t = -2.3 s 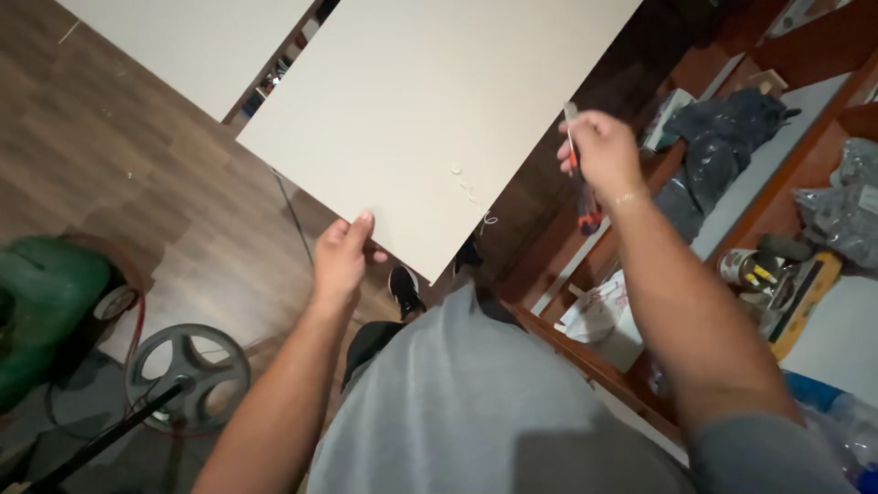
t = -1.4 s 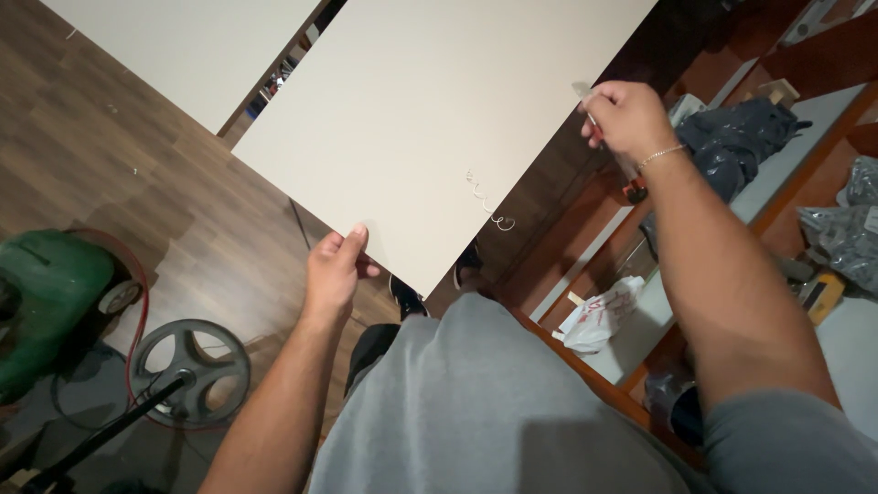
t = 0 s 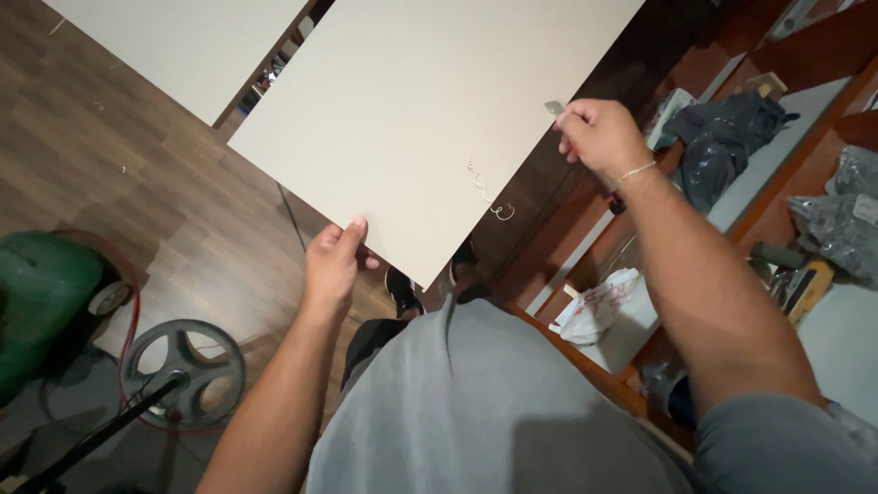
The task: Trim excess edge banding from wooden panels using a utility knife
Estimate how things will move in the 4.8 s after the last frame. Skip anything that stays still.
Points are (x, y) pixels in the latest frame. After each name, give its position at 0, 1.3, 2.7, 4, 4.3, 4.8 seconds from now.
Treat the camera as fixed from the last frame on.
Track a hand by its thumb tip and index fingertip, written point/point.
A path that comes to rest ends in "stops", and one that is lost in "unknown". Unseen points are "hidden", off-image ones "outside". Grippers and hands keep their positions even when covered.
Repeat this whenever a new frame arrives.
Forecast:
red and black utility knife: (590, 159) (499, 250) (485, 278) (571, 291) (592, 259) (695, 61)
white wooden panel: (453, 80) (445, 86) (428, 111) (445, 90) (458, 67) (505, 11)
left hand: (359, 220)/(363, 233) (359, 217)/(362, 233) (362, 218)/(365, 234) (437, 295)/(426, 293) (393, 253)/(392, 255) (376, 220)/(379, 236)
right hand: (561, 119)/(556, 131) (485, 226)/(480, 233) (467, 250)/(465, 260) (539, 261)/(552, 269) (571, 231)/(569, 247) (704, 5)/(684, 9)

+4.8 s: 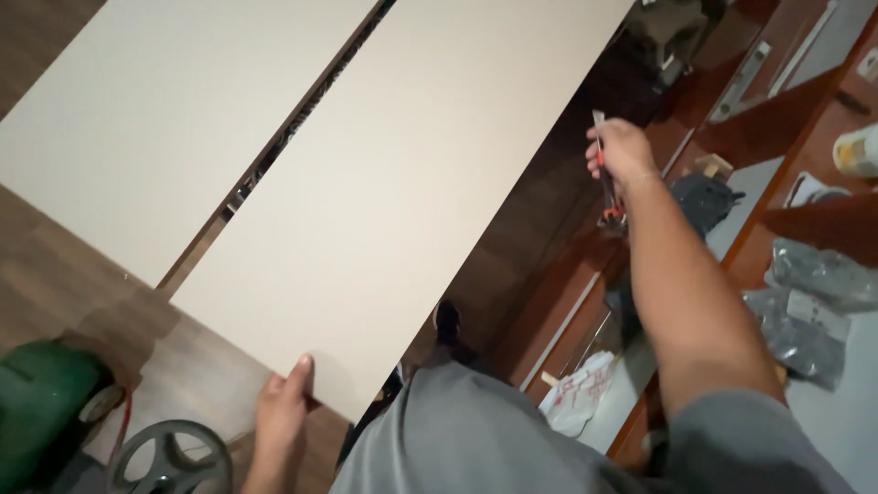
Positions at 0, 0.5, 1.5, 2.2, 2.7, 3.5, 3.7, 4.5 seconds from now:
red and black utility knife: (606, 178) (616, 83) (591, 122) (550, 191) (517, 235) (429, 354) (415, 379) (377, 437)
white wooden panel: (418, 158) (424, 161) (403, 171) (381, 204) (365, 221) (341, 249) (334, 257) (336, 260)
right hand: (603, 133)/(588, 135) (607, 60)/(601, 72) (580, 104)/(572, 116) (536, 170)/(530, 182) (504, 220)/(498, 225) (416, 340)/(413, 342) (400, 364)/(398, 367) (362, 426)/(362, 435)

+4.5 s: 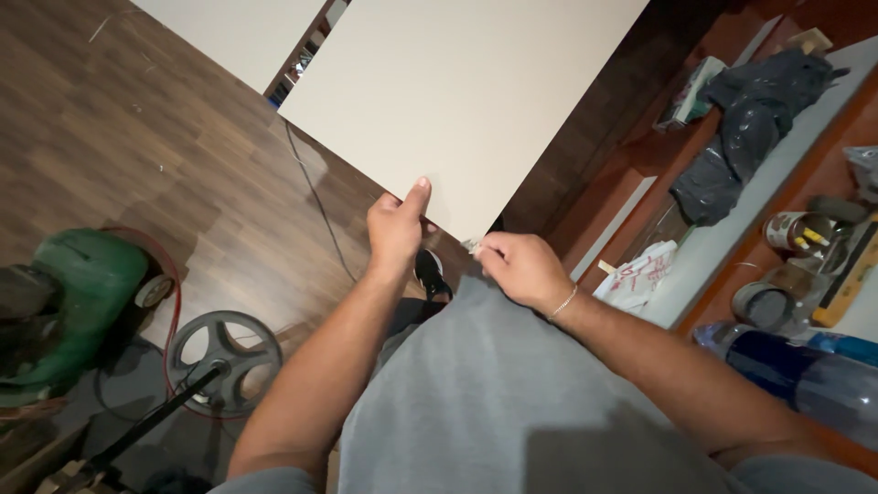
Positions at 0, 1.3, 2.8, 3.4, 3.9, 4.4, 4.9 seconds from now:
red and black utility knife: (494, 263) (505, 269) (515, 263) (531, 195) (609, 73) outside outside
white wooden panel: (469, 62) (464, 78) (469, 53) (514, 0) outside outside outside
left hand: (422, 186)/(421, 203) (439, 195)/(433, 210) (438, 242)/(439, 237) (457, 237)/(460, 254) (396, 221)/(415, 244) (412, 193)/(350, 207) (537, 95)/(495, 63)
right hand: (479, 252)/(478, 263) (501, 277)/(494, 258) (514, 269)/(506, 273) (526, 196)/(516, 165) (614, 73)/(607, 35) outside outside

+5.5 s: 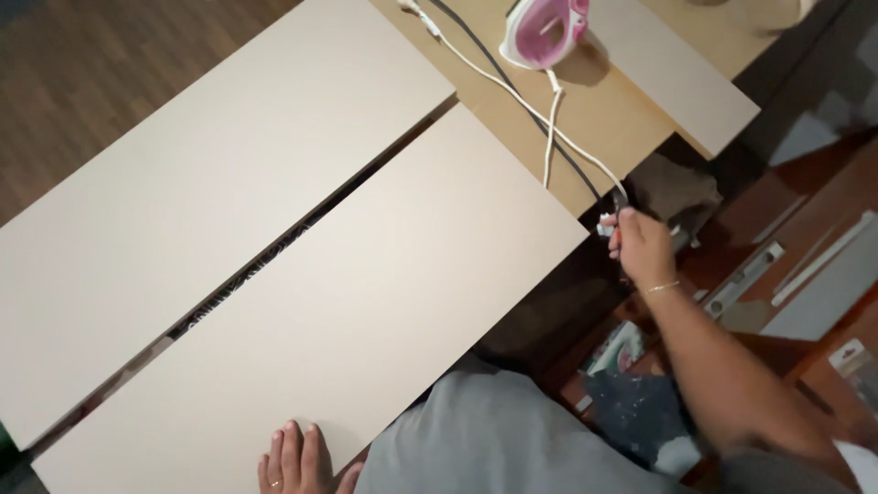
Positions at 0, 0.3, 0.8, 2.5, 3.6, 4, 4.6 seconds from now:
red and black utility knife: (623, 231) (601, 175) (596, 151) stops
white wooden panel: (357, 316) (357, 316) (359, 312) (390, 93) outside (112, 20) (126, 220)
left hand: (360, 456)/(310, 426) (333, 444)/(327, 422) (354, 462)/(329, 441) (155, 454)/(151, 422) (263, 398)/(294, 402) outside outside
right hand: (622, 208)/(600, 220) (588, 140)/(594, 151) (529, 184)/(538, 188) unknown

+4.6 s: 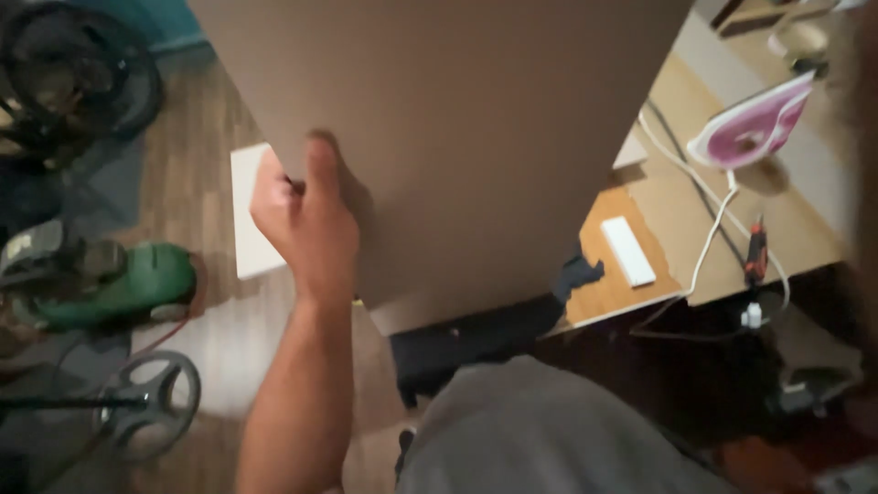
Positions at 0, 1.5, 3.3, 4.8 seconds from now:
white wooden panel: (466, 123) (432, 278) (469, 340) (498, 284)
left hand: (318, 136)/(322, 172) outside (174, 493)/outside unknown
right hand: (773, 7)/(848, 6) (742, 240)/(754, 226) (650, 357)/(657, 366) (680, 222)/(685, 247)

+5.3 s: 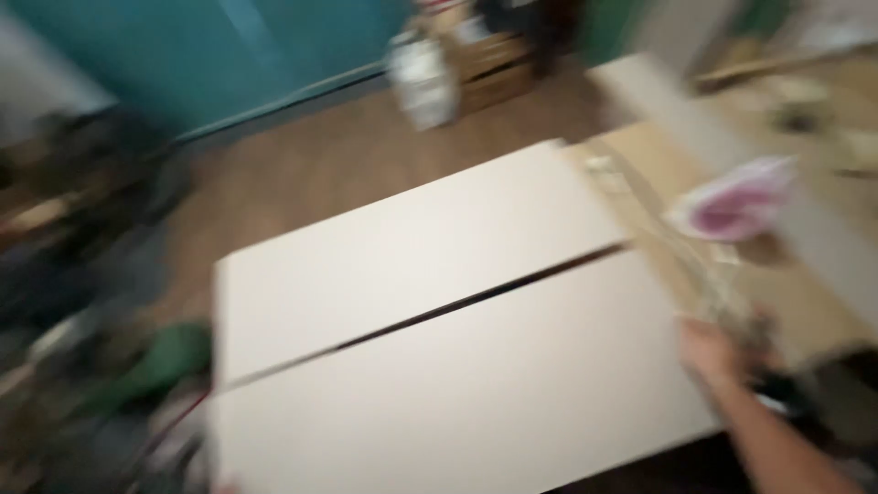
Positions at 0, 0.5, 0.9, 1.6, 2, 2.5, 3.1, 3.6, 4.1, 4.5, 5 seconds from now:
red and black utility knife: (761, 336) (756, 317) (752, 303) (778, 416) (767, 410) (758, 392) (706, 421) (708, 420) (726, 413) stops
white wooden panel: (473, 391) (518, 369) (478, 375) stops

